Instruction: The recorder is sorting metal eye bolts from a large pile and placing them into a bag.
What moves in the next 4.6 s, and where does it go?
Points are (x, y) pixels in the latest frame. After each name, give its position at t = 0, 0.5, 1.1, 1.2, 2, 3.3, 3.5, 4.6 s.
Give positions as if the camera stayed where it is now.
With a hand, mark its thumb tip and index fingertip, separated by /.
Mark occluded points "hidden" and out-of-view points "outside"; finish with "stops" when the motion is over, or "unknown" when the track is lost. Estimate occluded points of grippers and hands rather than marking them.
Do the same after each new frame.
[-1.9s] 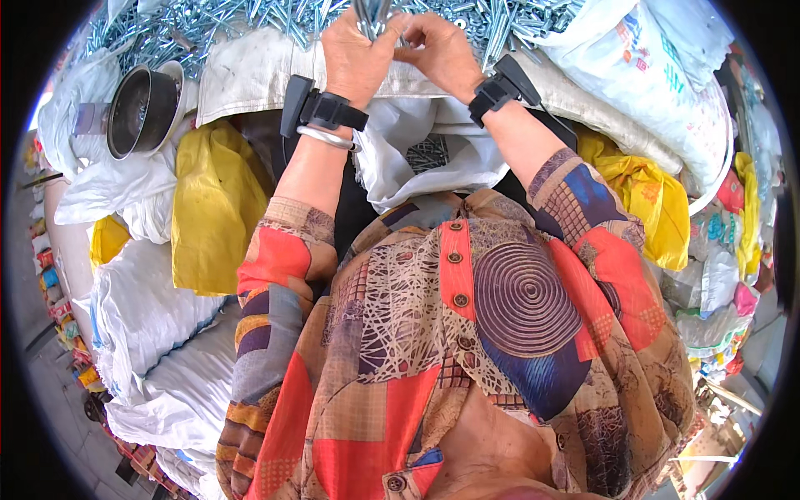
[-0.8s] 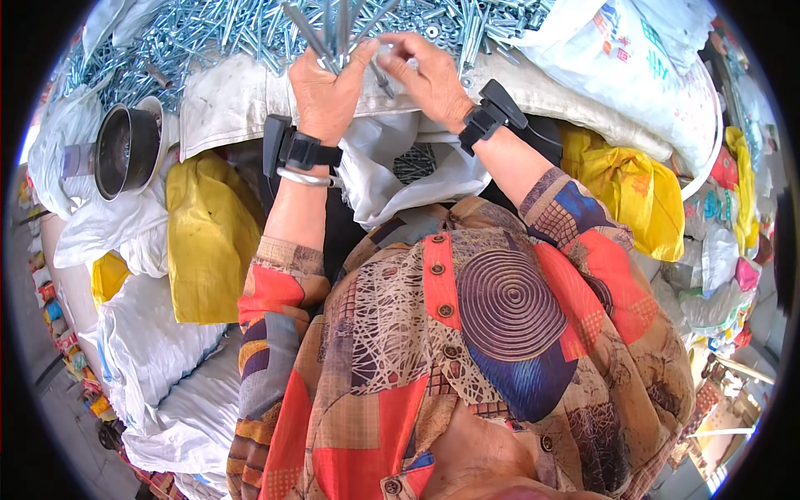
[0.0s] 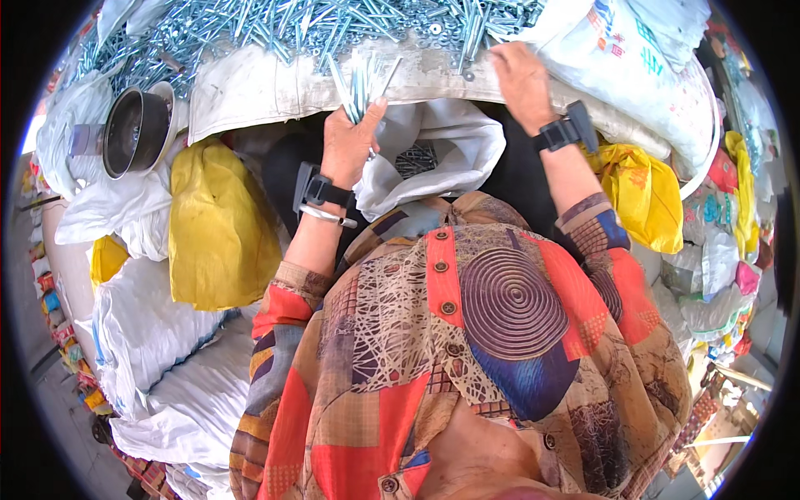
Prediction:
bunch of long silver bolts: (356, 92) (352, 97) (383, 107) (383, 107) (318, 104) (278, 113) (281, 109) (283, 103)
long silver bolt: (389, 80) (384, 98) (431, 106) (431, 106) (358, 98) (313, 92) stops
short silver metal sleeve: hidden (494, 50) (458, 76) (458, 76) (363, 76) (315, 78) stops
left hand: (383, 101)/(377, 115) (378, 111)/(375, 121) (415, 124)/(407, 134) (415, 125)/(407, 134) (344, 112)/(354, 117) (302, 117)/(310, 125) (306, 113)/(312, 122) (310, 106)/(313, 116)
right hand: (489, 61)/(488, 56) (497, 60)/(491, 41) (467, 75)/(464, 55) (468, 75)/(464, 55) (390, 93)/(389, 71) (454, 50)/(440, 43) (452, 56)/(443, 51) (441, 61)/(437, 58)

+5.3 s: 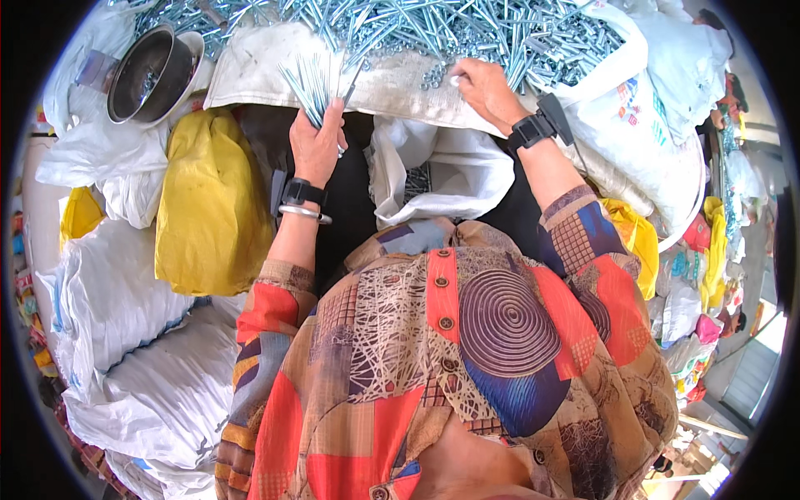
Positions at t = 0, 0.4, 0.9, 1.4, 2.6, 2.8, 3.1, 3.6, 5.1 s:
bunch of long silver bolts: (315, 90) (323, 91) (314, 92) (318, 95) (356, 85) (350, 87) (347, 85) (351, 84) (404, 26)
long silver bolt: (351, 85) (355, 94) (346, 93) (354, 95) (402, 94) (395, 92) (392, 87) (396, 88) (425, 67)
short silver metal sleeve: (356, 74) hidden hidden hidden (410, 87) (402, 85) (398, 80) (403, 79) hidden
left hand: (338, 98)/(337, 111) (342, 107)/(342, 116) (336, 106)/(336, 115) (344, 110)/(342, 115) (389, 109)/(369, 118) (378, 107)/(368, 120) (375, 102)/(365, 115) (380, 103)/(370, 113) (438, 50)/(428, 46)
right hand: (461, 79)/(453, 74) (419, 86)/(418, 93) (411, 87)/(407, 83) (408, 89)/(408, 87) (430, 84)/(427, 71) (423, 88)/(417, 76) (483, 66)/(476, 63) (473, 69)/(470, 67) (416, 75)/(419, 65)

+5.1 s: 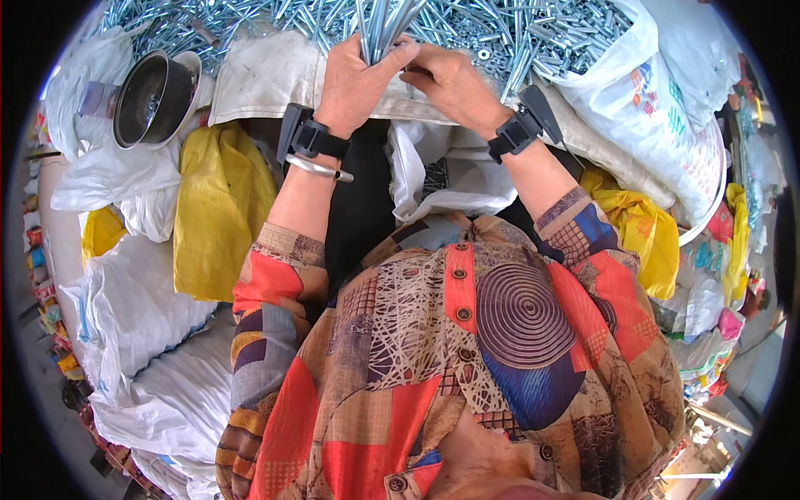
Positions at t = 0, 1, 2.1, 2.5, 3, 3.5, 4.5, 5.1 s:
bunch of long silver bolts: (381, 27) (400, 30) (401, 33) (401, 33) (378, 57) (392, 90) (403, 106) (404, 128)
long silver bolt: (410, 65) (415, 70) (416, 74) (418, 73) (430, 111) (433, 140) hidden hidden
short silver metal sleeve: hidden hidden hidden hidden hidden hidden (519, 69) (495, 99)
left hand: (417, 48)/(410, 44) (424, 49)/(405, 39) (422, 49)/(403, 37) (429, 48)/(405, 36) (416, 78)/(417, 84) (430, 115)/(421, 120) (416, 124)/(406, 141) (428, 149)/(413, 159)
right hand: (403, 74)/(407, 64) (432, 47)/(425, 33) (440, 51)/(444, 29) (404, 84)/(418, 73) (447, 125)/(433, 147) (429, 159)/(434, 161) (517, 76)/(523, 67) (508, 105)/(499, 97)

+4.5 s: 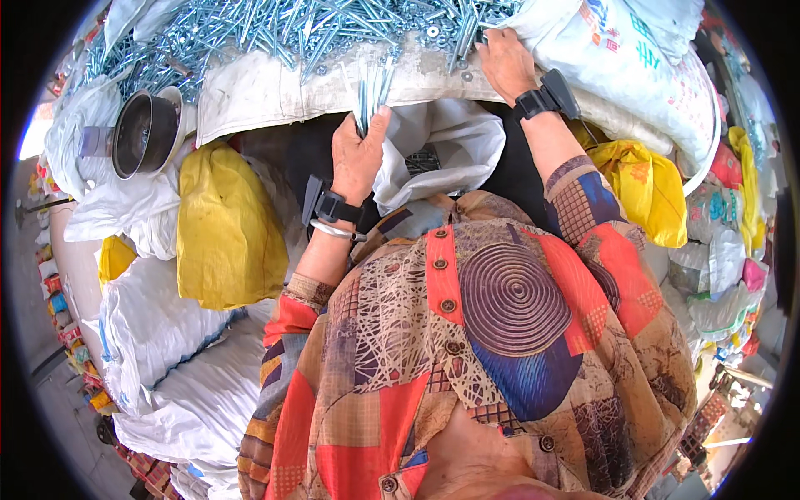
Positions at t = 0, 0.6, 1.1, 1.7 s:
bunch of long silver bolts: (369, 97) (371, 117) (376, 117) (328, 111)
long silver bolt: hidden (414, 114) (424, 116) (368, 116)
short silver metal sleeve: (484, 40) (460, 72) (456, 93) (377, 95)
left hand: (383, 111)/(380, 131) (397, 132)/(386, 146) (403, 135)/(390, 144) (354, 117)/(357, 130)
right hand: (483, 47)/(488, 37) (474, 76)/(465, 69) (471, 90)/(456, 87) (470, 72)/(468, 60)

